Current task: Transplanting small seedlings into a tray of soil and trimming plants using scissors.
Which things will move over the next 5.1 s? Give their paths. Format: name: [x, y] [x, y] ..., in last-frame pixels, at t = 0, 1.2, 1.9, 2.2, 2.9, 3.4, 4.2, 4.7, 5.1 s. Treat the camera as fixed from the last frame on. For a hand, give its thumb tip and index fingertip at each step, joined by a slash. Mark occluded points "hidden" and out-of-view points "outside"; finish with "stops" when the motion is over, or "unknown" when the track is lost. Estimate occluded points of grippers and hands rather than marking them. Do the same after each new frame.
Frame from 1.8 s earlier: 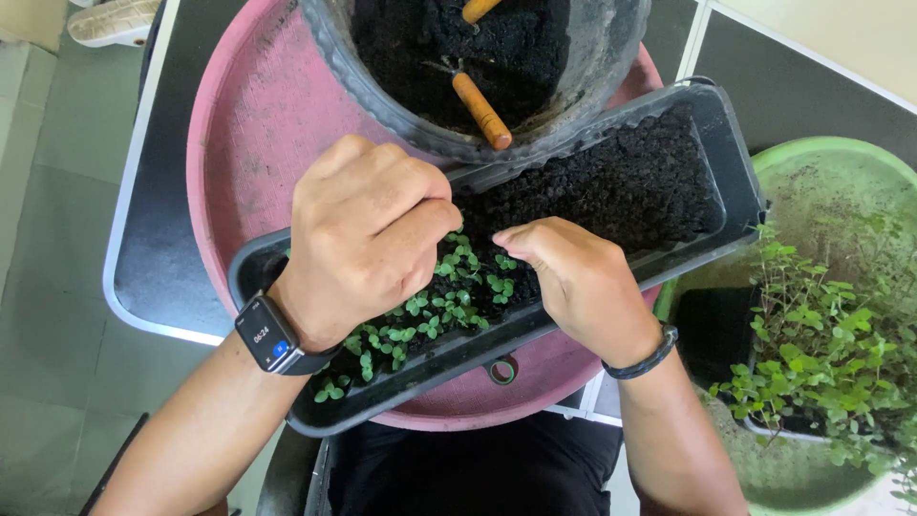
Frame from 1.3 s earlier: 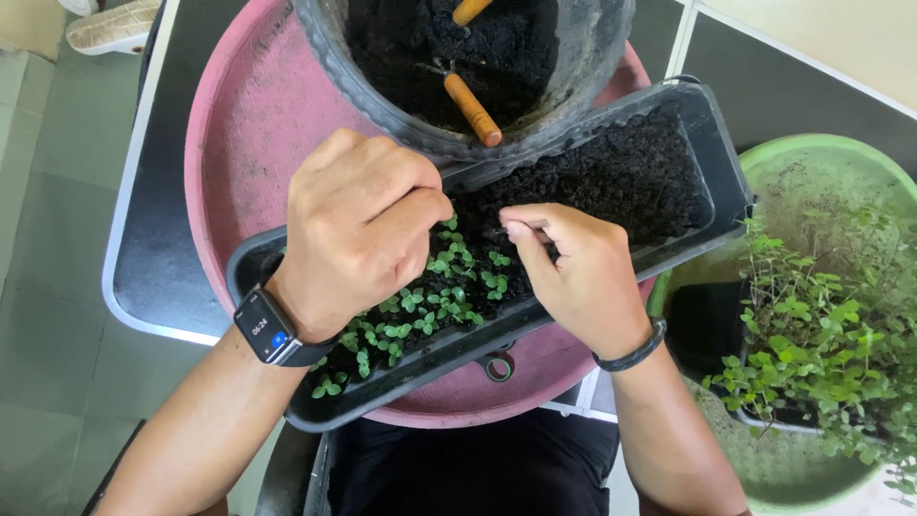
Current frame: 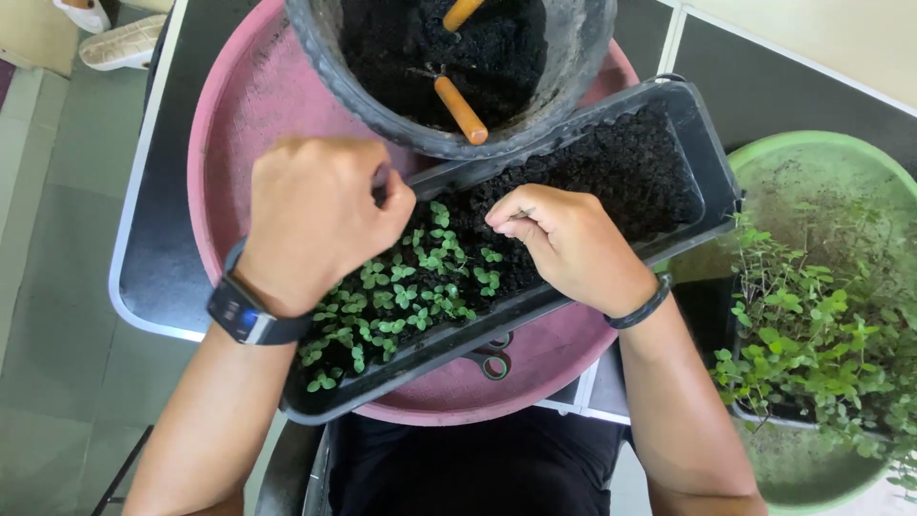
left hand: [386, 172]/[365, 200] [410, 167]/[389, 192] [364, 146]/[364, 169] [351, 140]/[364, 150] [279, 340]/[274, 276] [273, 354]/[280, 294] [273, 353]/[275, 286] stops
right hand: [505, 216]/[494, 227] [505, 214]/[489, 226] [522, 221]/[505, 239] [517, 227]/[505, 246] [509, 227]/[500, 234] [507, 232]/[493, 240] [509, 230]/[495, 234] [514, 230]/[500, 239] [508, 236]/[493, 244]

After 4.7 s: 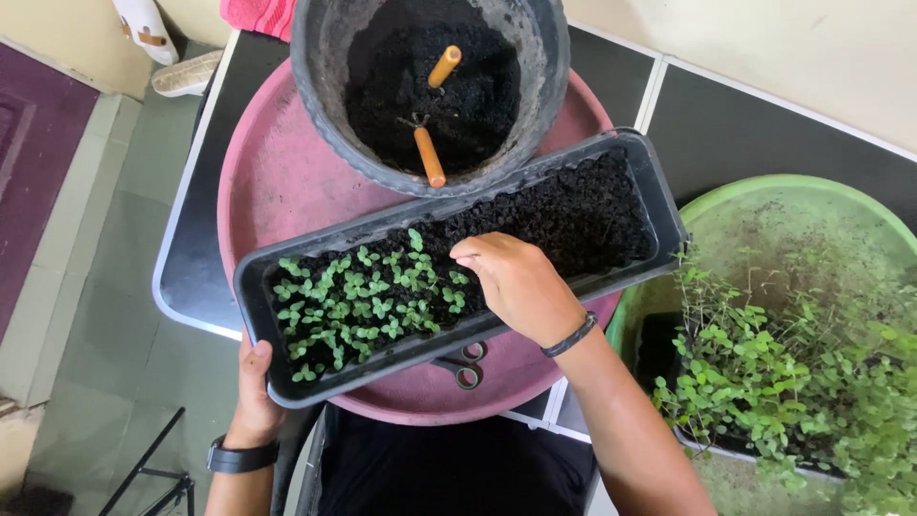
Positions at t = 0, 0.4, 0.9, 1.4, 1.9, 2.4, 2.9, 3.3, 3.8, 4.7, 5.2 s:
black-handled scissors: [456, 364] [456, 364] [456, 364] [456, 364] [456, 364] [456, 364] [456, 364] [456, 364] [456, 364] [479, 393] outside
left hand: [265, 342]/[275, 291] [265, 343]/[277, 289] [277, 339]/[267, 281] [273, 341]/[262, 282] [274, 345]/[258, 283] [276, 343]/[258, 283] [274, 345]/[259, 286] [271, 341]/[262, 283] [214, 410]/[195, 371] outside [724, 426]/[744, 386]
right hand: [472, 256]/[461, 262] [467, 260]/[455, 266] [465, 251]/[458, 264] [464, 258]/[452, 270] [459, 259]/[451, 274] [462, 255]/[453, 267] [462, 251]/[455, 263] [464, 246]/[455, 259] [522, 281]/[529, 258] [494, 380]/[499, 390] outside

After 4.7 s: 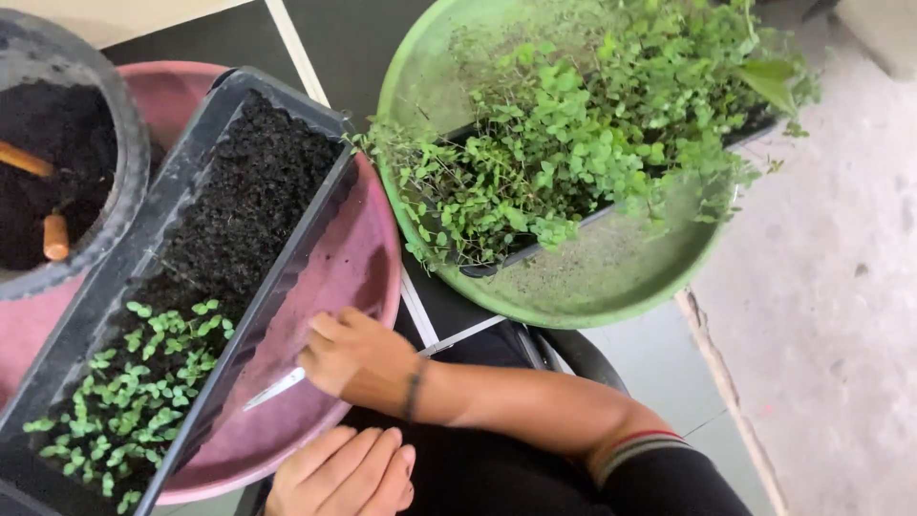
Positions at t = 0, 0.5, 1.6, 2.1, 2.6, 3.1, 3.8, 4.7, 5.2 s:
black-handled scissors: [291, 380] [591, 257] [627, 224] [630, 224] [623, 225] [636, 222] [341, 345] [304, 357] [291, 354]
small leafy plant cutting: hidden hidden [548, 181] [549, 185] [555, 184] hidden hidden [104, 314] [97, 367]
left hand: [408, 469]/[406, 455] [391, 243]/[379, 199] [539, 174]/[530, 178] [535, 174]/[530, 183] [538, 178]/[538, 189] [521, 184]/[527, 172] [45, 369]/[52, 356] [113, 318]/[74, 325] [112, 367]/[74, 360]
right hand: [301, 358]/[321, 361] [621, 282]/[628, 261] [663, 253]/[667, 238] [674, 256]/[675, 232] [659, 257]/[661, 228] [674, 256]/[675, 231] [393, 315]/[354, 330] [323, 343]/[315, 331] [168, 338]/[168, 339]

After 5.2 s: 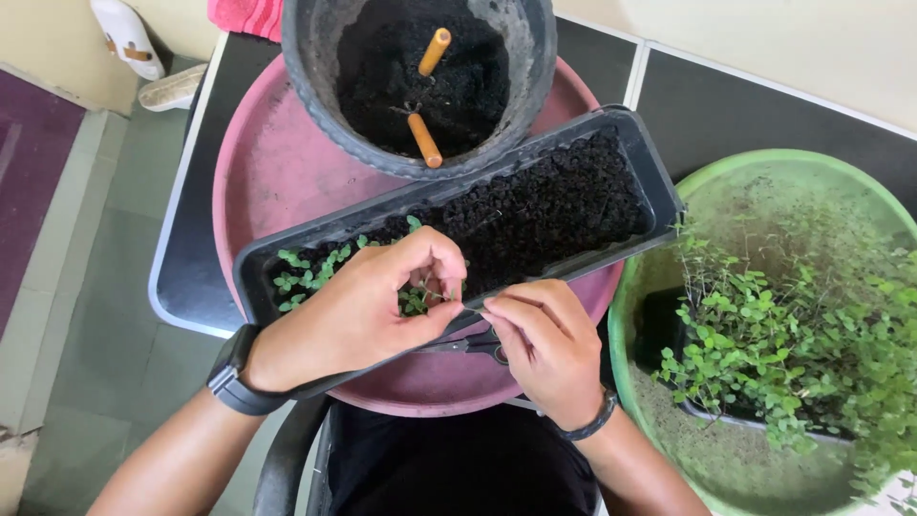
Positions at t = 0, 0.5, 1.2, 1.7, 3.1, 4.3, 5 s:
thin metal planting tool: [484, 225] [484, 225] [484, 225] [484, 225] [521, 236] [520, 244] [515, 219]
small leafy plant cutting: [437, 294] [466, 286] [462, 263] [427, 230] [450, 240] stops
left hand: [455, 307]/[451, 289] [445, 297]/[447, 271] [454, 266]/[468, 247] [436, 236]/[436, 237] [442, 237]/[446, 236] [440, 245]/[449, 239] [295, 268]/[264, 231]
right hand: [490, 307]/[488, 307] [500, 309]/[500, 306] [481, 288]/[481, 285] [523, 244]/[526, 216] [549, 233]/[541, 231] [547, 240]/[543, 238] [530, 211]/[538, 206]

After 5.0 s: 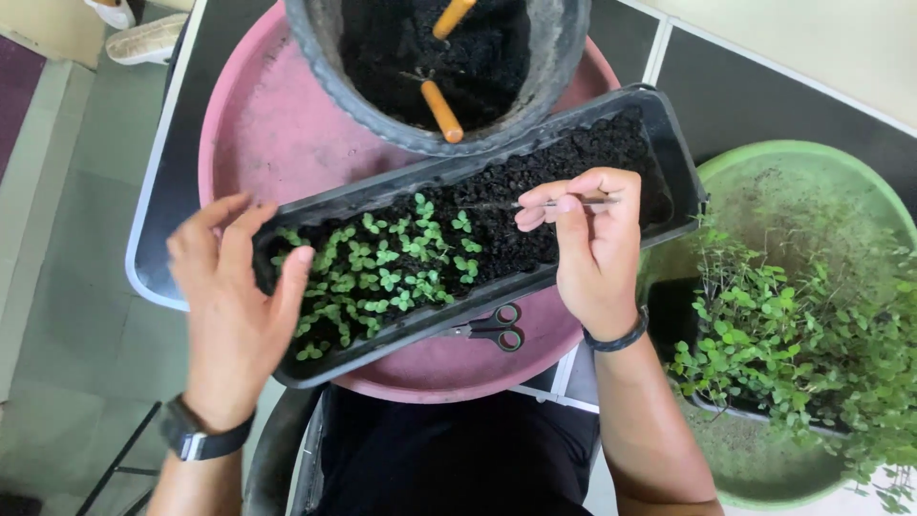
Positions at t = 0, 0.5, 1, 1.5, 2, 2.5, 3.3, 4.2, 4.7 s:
thin metal planting tool: [545, 204] [500, 206] [492, 211] [504, 203] [524, 224] [518, 230] [516, 220] [480, 207] [463, 208]
left hand: [304, 248]/[270, 207] [272, 259]/[241, 207] [283, 252]/[253, 209] [288, 249]/[260, 210] [295, 248]/[264, 212] [297, 249]/[267, 214] stops
right hand: [569, 197]/[577, 191] [533, 193]/[538, 192] [521, 196]/[524, 195] [552, 194]/[560, 188] [556, 225]/[554, 221] [542, 232]/[531, 225] [517, 214]/[502, 211] [514, 207]/[500, 209] [475, 206]/[470, 210]

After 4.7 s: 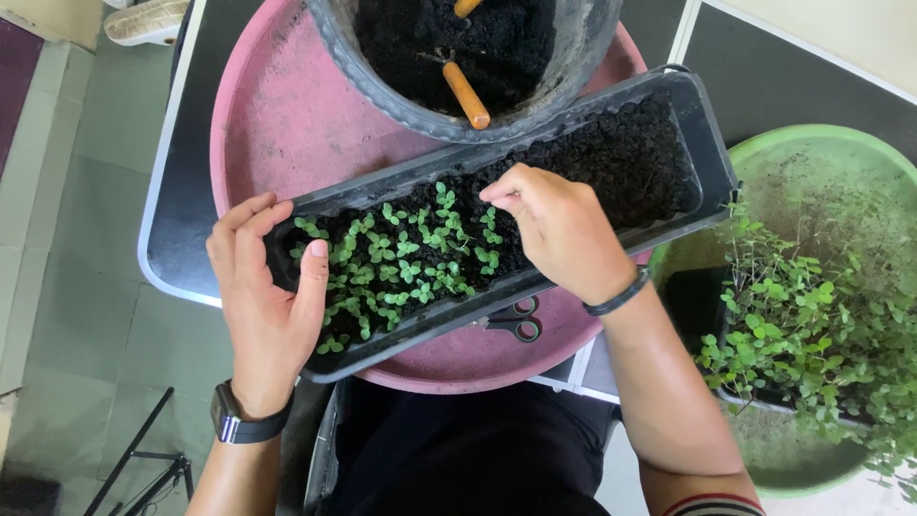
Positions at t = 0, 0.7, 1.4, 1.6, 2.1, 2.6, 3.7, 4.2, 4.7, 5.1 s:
right hand: [499, 196]/[493, 200] [500, 190]/[499, 199] [507, 192]/[498, 201] [518, 184]/[510, 190] [510, 189]/[506, 197] [507, 194]/[504, 202] [504, 181]/[498, 201] [496, 186]/[490, 200] [507, 171]/[500, 187] [491, 185]/[484, 197]

